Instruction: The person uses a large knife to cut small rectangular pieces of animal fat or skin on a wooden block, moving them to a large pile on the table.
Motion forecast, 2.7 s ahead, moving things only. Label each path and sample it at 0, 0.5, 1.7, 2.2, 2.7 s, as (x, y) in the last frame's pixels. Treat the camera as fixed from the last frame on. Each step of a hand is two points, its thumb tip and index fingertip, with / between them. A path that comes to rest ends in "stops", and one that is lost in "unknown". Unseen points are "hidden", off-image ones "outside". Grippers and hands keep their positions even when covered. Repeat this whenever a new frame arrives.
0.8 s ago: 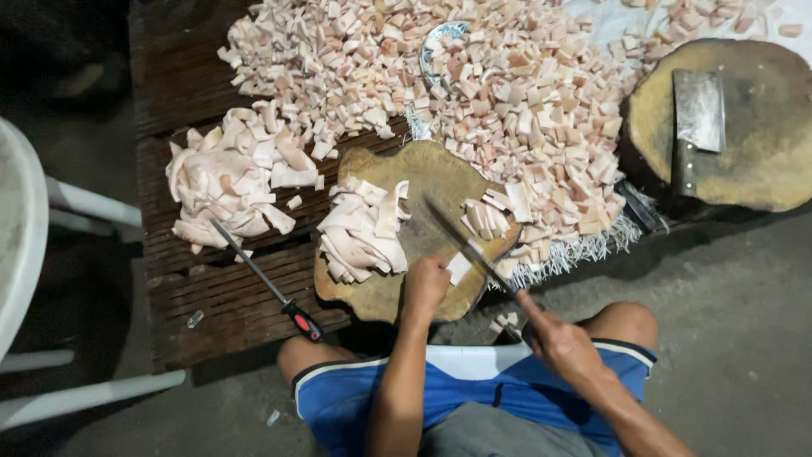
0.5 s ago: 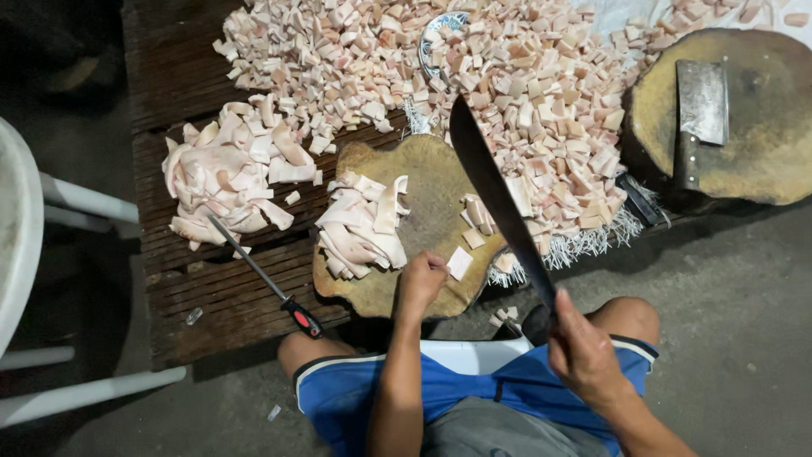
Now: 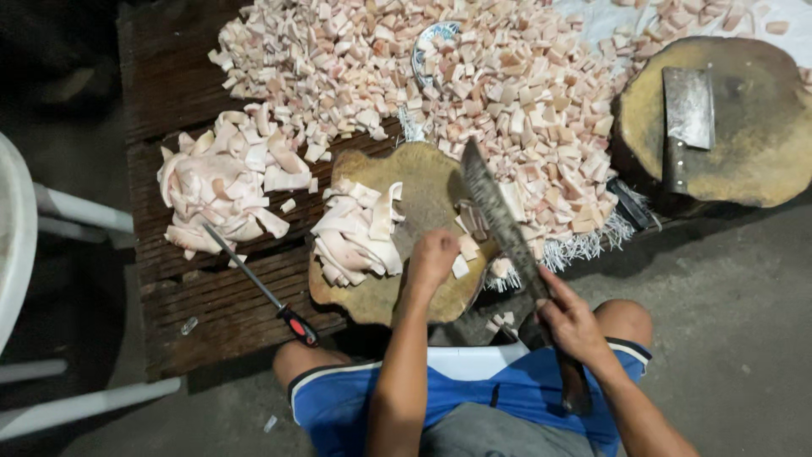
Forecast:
large machete knife: (521, 259) (578, 250) (514, 242) (507, 249) (488, 270)
handful of cut fat pieces: (472, 222) (516, 213) hidden hidden hidden
left hand: (456, 241)/(453, 240) (510, 195)/(512, 194) (453, 263)/(447, 253) (450, 266)/(445, 262) (452, 269)/(444, 262)
right hand: (542, 299)/(544, 260) (581, 301)/(594, 267) (550, 312)/(549, 270) (548, 323)/(545, 277) (530, 331)/(519, 284)

